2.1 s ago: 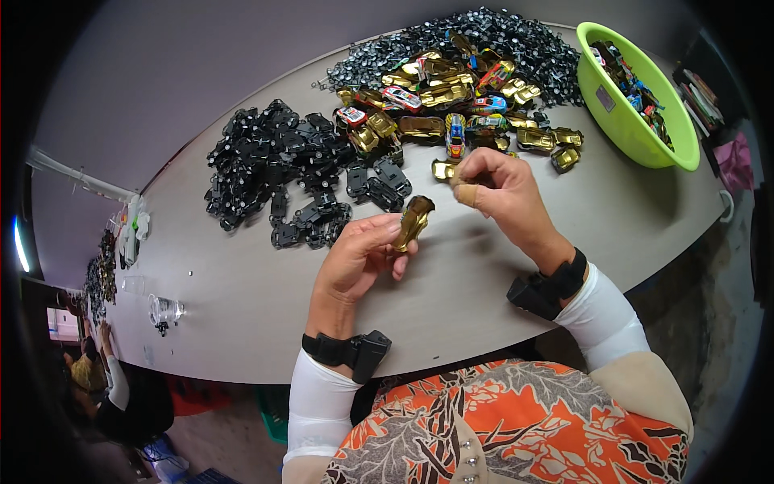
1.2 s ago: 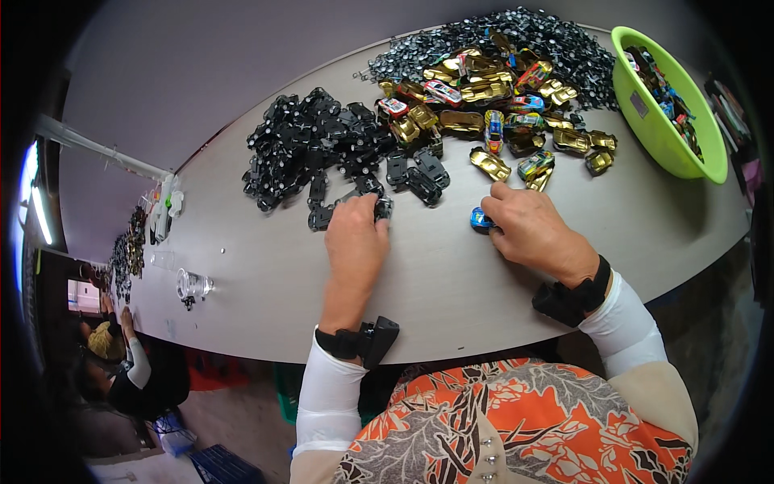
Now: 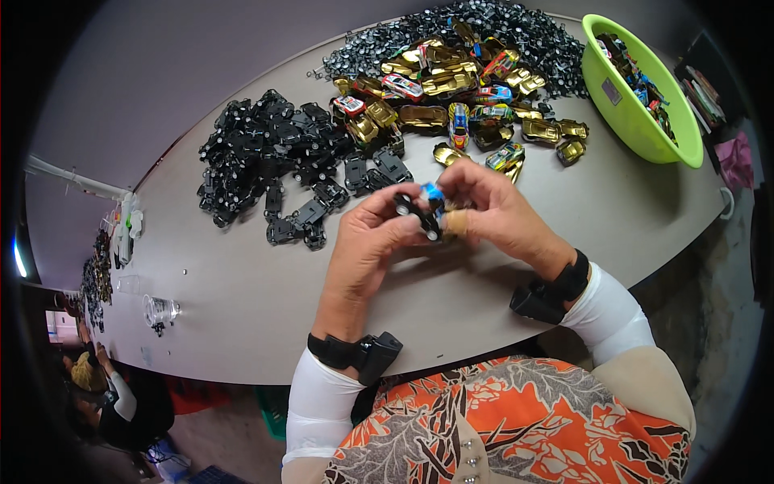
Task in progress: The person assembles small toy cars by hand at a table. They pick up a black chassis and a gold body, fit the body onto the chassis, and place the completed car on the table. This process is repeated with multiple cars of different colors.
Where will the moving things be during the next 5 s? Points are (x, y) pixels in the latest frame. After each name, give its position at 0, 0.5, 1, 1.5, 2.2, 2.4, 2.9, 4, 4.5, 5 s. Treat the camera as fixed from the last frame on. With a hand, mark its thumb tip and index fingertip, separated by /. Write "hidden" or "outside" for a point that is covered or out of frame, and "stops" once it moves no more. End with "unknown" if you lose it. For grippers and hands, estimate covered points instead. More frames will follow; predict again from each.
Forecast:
blue and gold toy car body: (435, 201) (445, 186) (426, 204) (435, 212) (439, 225) hidden hidden hidden hidden hidden
black toy car chassis: (417, 217) (417, 210) (423, 214) (433, 219) (424, 235) (426, 240) (428, 230) (431, 236) stops
left hand: (416, 219)/(416, 187) (412, 219)/(411, 174) (428, 229)/(423, 188) (433, 222)/(439, 184) (443, 254)/(435, 226) (447, 259)/(441, 235) (429, 235)/(436, 218) (441, 243)/(440, 229) (433, 243)/(437, 231) (439, 244)/(444, 238)
right hand: (444, 222)/(440, 194) (450, 209)/(450, 178) (447, 226)/(437, 200) (443, 228)/(433, 198) (458, 233)/(455, 230) (457, 237)/(454, 232) (449, 225)/(446, 220) (458, 234)/(455, 229) stops

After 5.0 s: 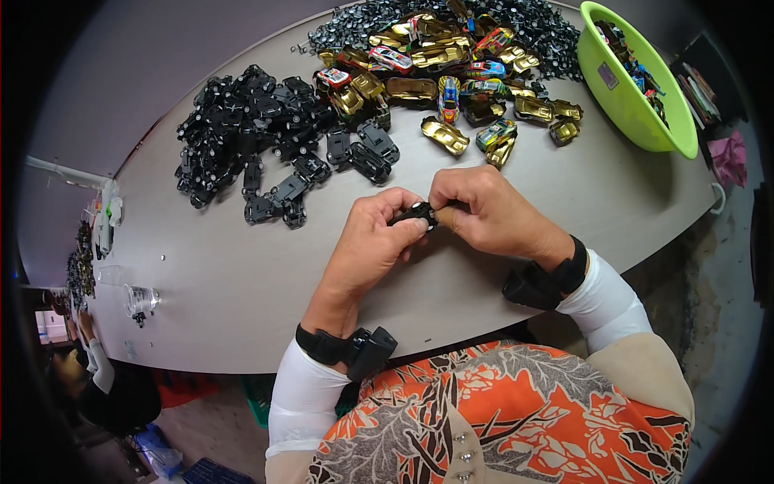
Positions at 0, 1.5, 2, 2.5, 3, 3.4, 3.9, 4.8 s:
black toy car chassis: (415, 217) (306, 398) hidden hidden hidden hidden hidden hidden
white, green and gold toy car body: (445, 136) (427, 150) (380, 338) (377, 263) (436, 179) (441, 172) (452, 171) (427, 186)
black toy car chassis: (369, 162) (369, 162) (369, 162) (369, 162) (369, 162) (382, 178) (407, 196) (416, 183)
left hand: (427, 221)/(432, 215) (302, 407)/(290, 391) (396, 296)/(385, 245) (362, 269)/(369, 256) (363, 188)/(370, 154) (368, 190)/(371, 167) (418, 209)/(407, 187) (420, 201)/(417, 168)
right hand: (444, 212)/(442, 210) (445, 159)/(438, 141) (443, 185)/(438, 174) (423, 231)/(420, 222) (445, 198)/(448, 182) (444, 185)/(446, 173) (461, 161)/(442, 153) (433, 199)/(427, 174)

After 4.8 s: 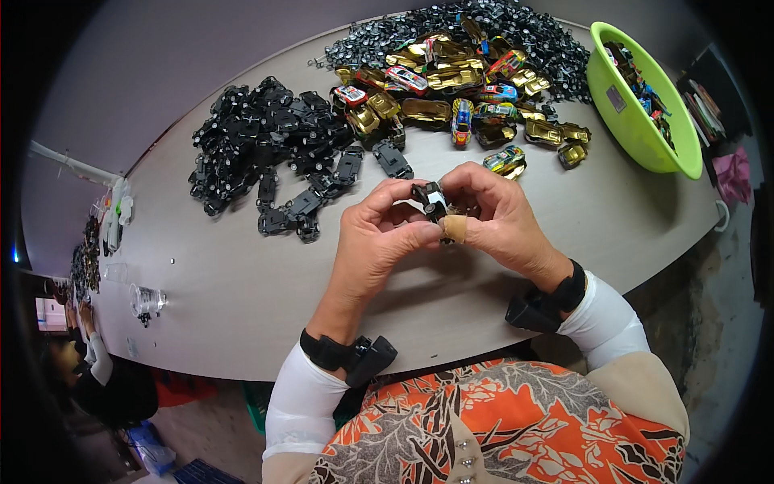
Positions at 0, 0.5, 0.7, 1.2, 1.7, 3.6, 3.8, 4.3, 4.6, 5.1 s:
white, green and gold toy car body: (439, 208) (435, 204) (437, 205) (440, 203) (463, 189) (438, 206) (434, 221) (440, 210) (430, 212) hidden
black toy car chassis: (428, 204) (427, 203) (427, 206) (424, 207) (418, 210) (432, 210) (430, 223) (432, 215) (423, 224) (423, 227)
left hand: (432, 222)/(430, 190) (435, 215)/(434, 189) (429, 211)/(430, 192) (426, 206)/(419, 180) (415, 205)/(417, 175) (446, 228)/(446, 188) (441, 226)/(450, 197) (439, 236)/(440, 188) (440, 236)/(435, 203) (433, 227)/(433, 219)
right hand: (445, 221)/(439, 196) (443, 222)/(440, 195) (441, 217)/(437, 193) (445, 214)/(439, 191) (466, 201)/(468, 152) (447, 216)/(440, 196) (453, 203)/(447, 191) (453, 213)/(443, 194) (451, 218)/(442, 206) (458, 222)/(457, 223)

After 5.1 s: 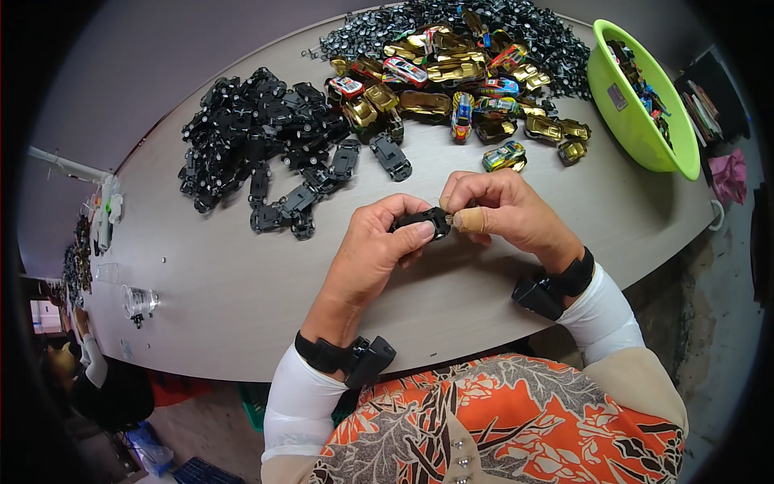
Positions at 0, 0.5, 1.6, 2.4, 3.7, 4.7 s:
black toy car chassis: (422, 224) (423, 229) (427, 236) (411, 272) hidden hidden
yellow, red and gold toy car body: (513, 167) (513, 167) (513, 167) (513, 167) (462, 205) (475, 191)
green, blue and gold toy car body: (503, 155) (503, 155) (503, 155) (503, 155) (488, 170) hidden
left hand: (433, 225)/(432, 216) (431, 234)/(431, 227) (440, 227)/(443, 220) (419, 277)/(421, 273) (444, 198)/(435, 188) (376, 176)/(394, 150)
right hand: (459, 219)/(457, 221) (449, 226)/(450, 225) (463, 221)/(456, 218) (433, 274)/(430, 267) (471, 171)/(483, 153) (459, 194)/(456, 173)

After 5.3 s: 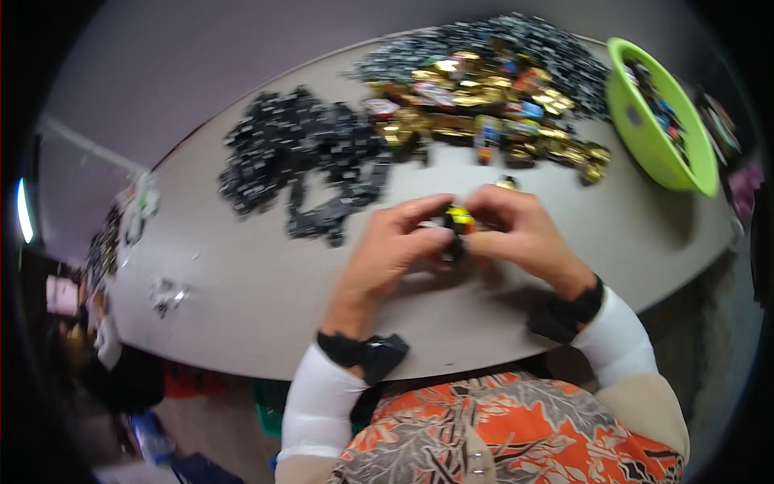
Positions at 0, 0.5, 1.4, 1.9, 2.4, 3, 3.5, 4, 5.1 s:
yellow, red and gold toy car body: (461, 221) (469, 225) (465, 230) (458, 235) (468, 241) (474, 243) (474, 243) (472, 241) (456, 251)
black toy car chassis: (450, 235) (466, 234) (453, 233) (445, 236) (459, 242) (465, 245) (465, 245) (463, 245) (451, 251)
left hand: (447, 232)/(454, 203) (461, 221)/(462, 194) (457, 238)/(459, 201) (449, 234)/(454, 199) (465, 248)/(464, 204) (469, 247)/(474, 203) (471, 250)/(478, 222) (466, 246)/(467, 239) (466, 258)/(464, 247)
right hand: (472, 242)/(463, 218) (487, 224)/(482, 201) (475, 239)/(475, 200) (473, 243)/(471, 224) (475, 235)/(474, 226) (477, 239)/(468, 226) (478, 237)/(482, 217) (476, 240)/(482, 211) (483, 250)/(481, 247)

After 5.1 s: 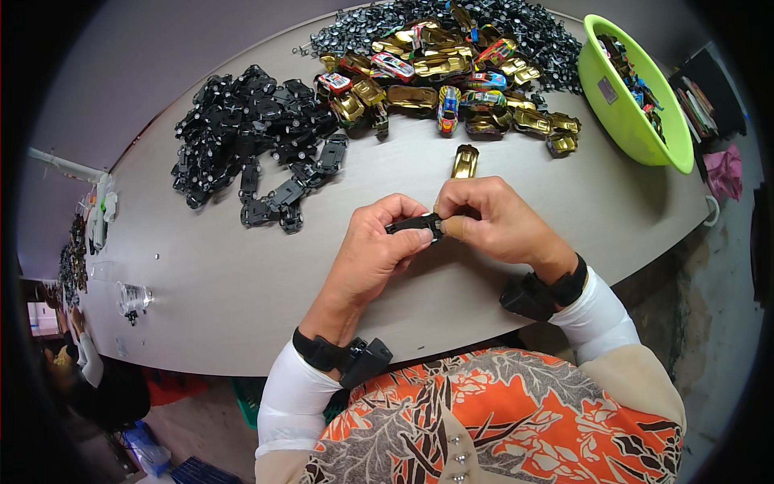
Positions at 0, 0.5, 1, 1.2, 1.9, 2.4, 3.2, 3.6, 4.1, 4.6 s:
yellow, red and gold toy car body: (421, 227) (423, 216) (402, 237) hidden hidden hidden (289, 391) hidden hidden hidden
black toy car chassis: (415, 226) (411, 220) (407, 223) (418, 232) (415, 238) (410, 238) (292, 391) hidden hidden hidden
green, blue and gold toy car body: (464, 163) (464, 163) (464, 163) (464, 163) (464, 163) (464, 163) (479, 153) (454, 161) (451, 163) (432, 203)
black toy car chassis: (285, 195) (285, 195) (285, 195) (285, 195) (285, 195) (285, 195) (285, 195) (285, 195) (282, 183) (387, 194)
left hand: (432, 233)/(429, 221) (412, 227)/(415, 206) (414, 207)/(418, 198) (431, 224)/(434, 211) (423, 242)/(428, 229) (425, 244)/(426, 238) (297, 393)/(286, 385) (251, 280)/(249, 268) (288, 179)/(275, 152) (376, 196)/(379, 166)
right hand: (450, 224)/(448, 220) (455, 200)/(448, 195) (453, 208)/(451, 206) (453, 215)/(447, 212) (444, 232)/(449, 232) (433, 234)/(431, 231) (480, 146)/(493, 148) (474, 152)/(478, 146) (455, 170)/(460, 143) (444, 214)/(429, 194)

